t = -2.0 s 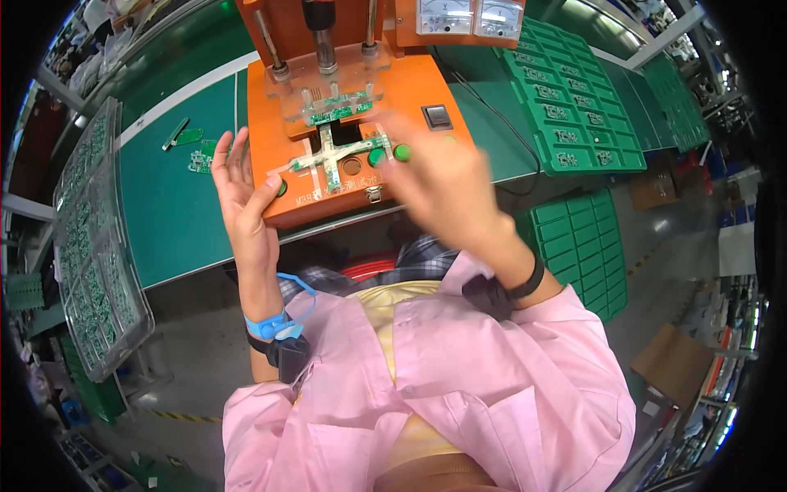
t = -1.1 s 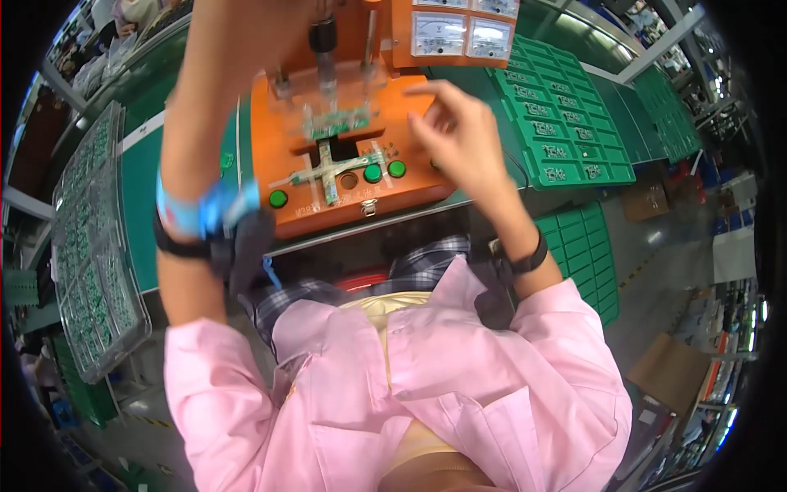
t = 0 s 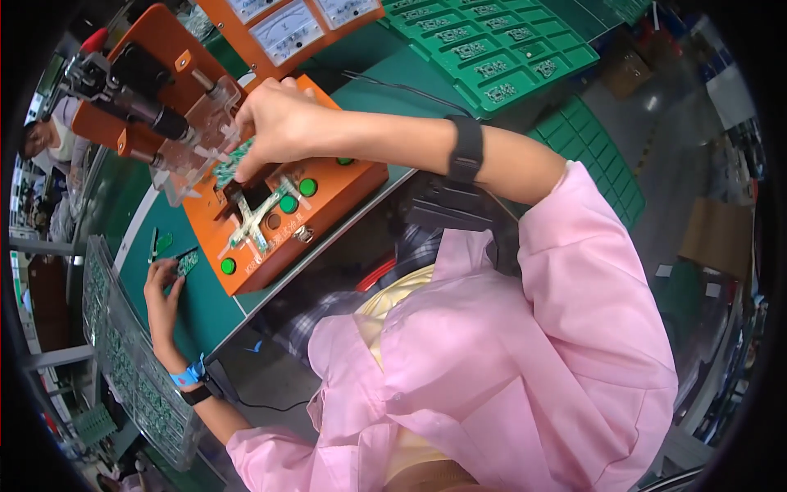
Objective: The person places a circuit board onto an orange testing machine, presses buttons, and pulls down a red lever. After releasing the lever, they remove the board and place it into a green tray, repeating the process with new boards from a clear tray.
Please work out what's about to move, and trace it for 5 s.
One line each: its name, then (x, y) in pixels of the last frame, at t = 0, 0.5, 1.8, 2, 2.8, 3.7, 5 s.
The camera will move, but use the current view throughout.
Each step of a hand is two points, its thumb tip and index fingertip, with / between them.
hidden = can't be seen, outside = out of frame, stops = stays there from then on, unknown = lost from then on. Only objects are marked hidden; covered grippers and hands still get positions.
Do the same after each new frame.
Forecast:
green circuit board: (234, 164) outside hidden hidden hidden hidden hidden
green circuit board: (181, 256) (151, 289) (239, 178) (239, 178) (239, 178) (239, 178) (233, 179)
left hand: (178, 283)/(174, 266) (162, 323)/(153, 307) unknown
right hand: (252, 181)/(251, 145) outside (352, 122)/(337, 99) (348, 106)/(337, 85) (330, 254)/(295, 206) (324, 117)/(324, 101) (264, 169)/(251, 140)

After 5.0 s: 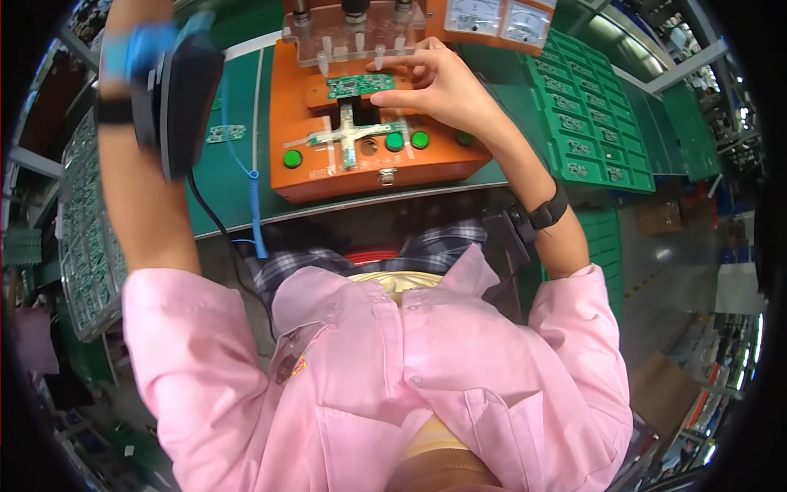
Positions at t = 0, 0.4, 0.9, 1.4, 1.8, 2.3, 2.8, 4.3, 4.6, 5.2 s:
green circuit board: (360, 85) (348, 86) (652, 169) (643, 177) stops
green circuit board: (225, 133) (234, 134) (220, 151) (335, 100) (374, 85) (364, 90) stops
left hand: outside (210, 149)/(216, 129) (194, 177)/(196, 160) (283, 129)/(287, 107) (337, 105)/(343, 92) (298, 89)/(302, 71) unknown
right hand: (381, 98)/(383, 67) (337, 102)/(353, 72) (647, 175)/(652, 160) (643, 161)/(650, 144) (509, 147)/(517, 126) (486, 126)/(491, 96) (478, 117)/(479, 85) (340, 191)/(378, 137) (336, 199)/(364, 145) (356, 188)/(382, 147)

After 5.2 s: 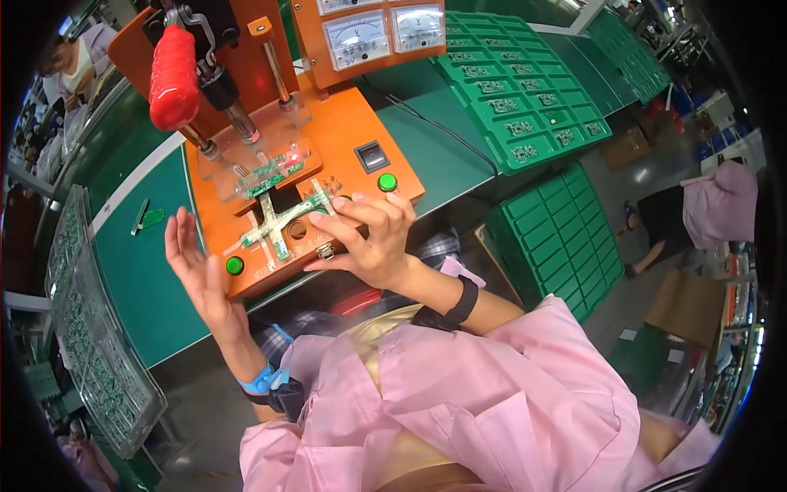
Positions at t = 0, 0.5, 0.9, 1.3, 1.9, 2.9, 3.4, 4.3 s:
green circuit board: (273, 177) (273, 177) (273, 177) (273, 177) (273, 177) (273, 177) (270, 171) (569, 123)
red-handled lever: (175, 76) (175, 76) (175, 76) (175, 76) (175, 76) (190, 52) outside outside
left hand: (202, 257)/(174, 220) (227, 246)/(181, 210) (221, 242)/(178, 202) (238, 246)/(189, 208) (231, 254)/(186, 212) (221, 97)/(103, 4) unknown
right hand: (308, 261)/(315, 218) (319, 273)/(321, 226) (366, 128)/(362, 105) (348, 272)/(292, 244) (338, 285)/(285, 227) (354, 182)/(351, 118) (266, 191)/(265, 157) (564, 140)/(568, 114)

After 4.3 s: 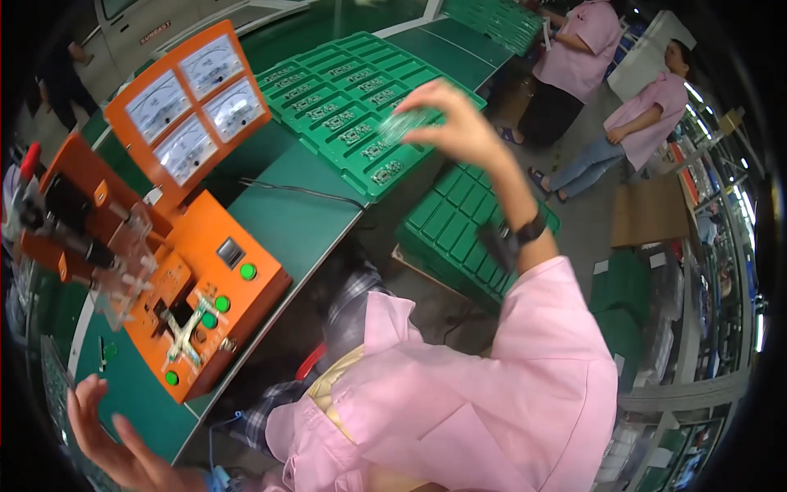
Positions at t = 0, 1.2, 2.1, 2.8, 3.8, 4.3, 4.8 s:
green circuit board: (402, 123) hidden (437, 94) stops
green circuit board: (111, 351) (104, 382) (203, 378) (151, 307) (155, 312) stops
left hand: (112, 421)/(76, 387) (104, 388)/(97, 378) (205, 401)/(171, 377) (156, 323)/(138, 314) unknown
right hand: (408, 141)/(401, 112) (309, 154)/(305, 148) (207, 380)/(185, 363) (249, 222)/(247, 202) (238, 219)/(232, 193) (228, 261)/(209, 217) (234, 358)/(204, 330)

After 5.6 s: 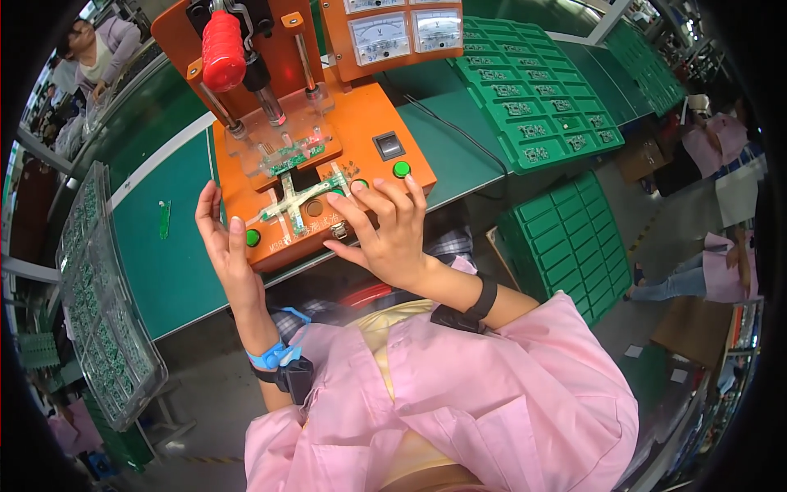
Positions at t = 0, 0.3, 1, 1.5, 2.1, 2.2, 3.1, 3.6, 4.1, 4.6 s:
green circuit board: (295, 157) (295, 157) (295, 157) (295, 157) (295, 157) (295, 157) (272, 159) (272, 161) (405, 162) (527, 28)
green circuit board: (165, 219) (165, 219) (165, 219) (165, 219) hidden hidden (150, 224) (147, 225) (163, 217) (175, 254)
red-handled lever: (223, 52) (223, 52) (223, 52) (223, 52) (223, 52) (141, 59) outside stops
left hand: (240, 214)/(212, 184) (253, 224)/(209, 186) (242, 223)/(209, 187) (255, 230)/(209, 191) (235, 116)/(170, 53) (213, 14)/outside (153, 221)/(151, 206) (156, 231)/(151, 210) (170, 217)/(165, 207) (174, 256)/(165, 247)
right hand: (331, 239)/(334, 199) (327, 239)/(336, 199) (381, 127)/(385, 107) (330, 258)/(301, 231) (327, 252)/(306, 219) (335, 207)/(326, 167) (263, 175)/(270, 151) (266, 184)/(273, 156) (392, 189)/(399, 148) (527, 40)/(518, 25)

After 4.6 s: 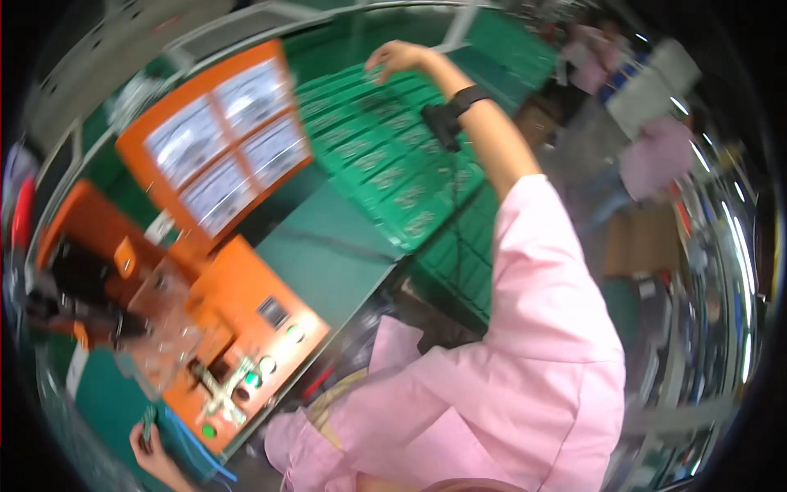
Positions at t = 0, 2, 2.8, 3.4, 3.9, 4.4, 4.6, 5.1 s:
green circuit board: (148, 426) (205, 361) stops
right hand: (376, 86)/(364, 72) (288, 275)/(280, 237) (284, 399)/(253, 368) (269, 388)/(253, 366) (274, 397)/(258, 372) (276, 273)/(263, 248) (292, 390)/(245, 391) (293, 397)/(243, 391)

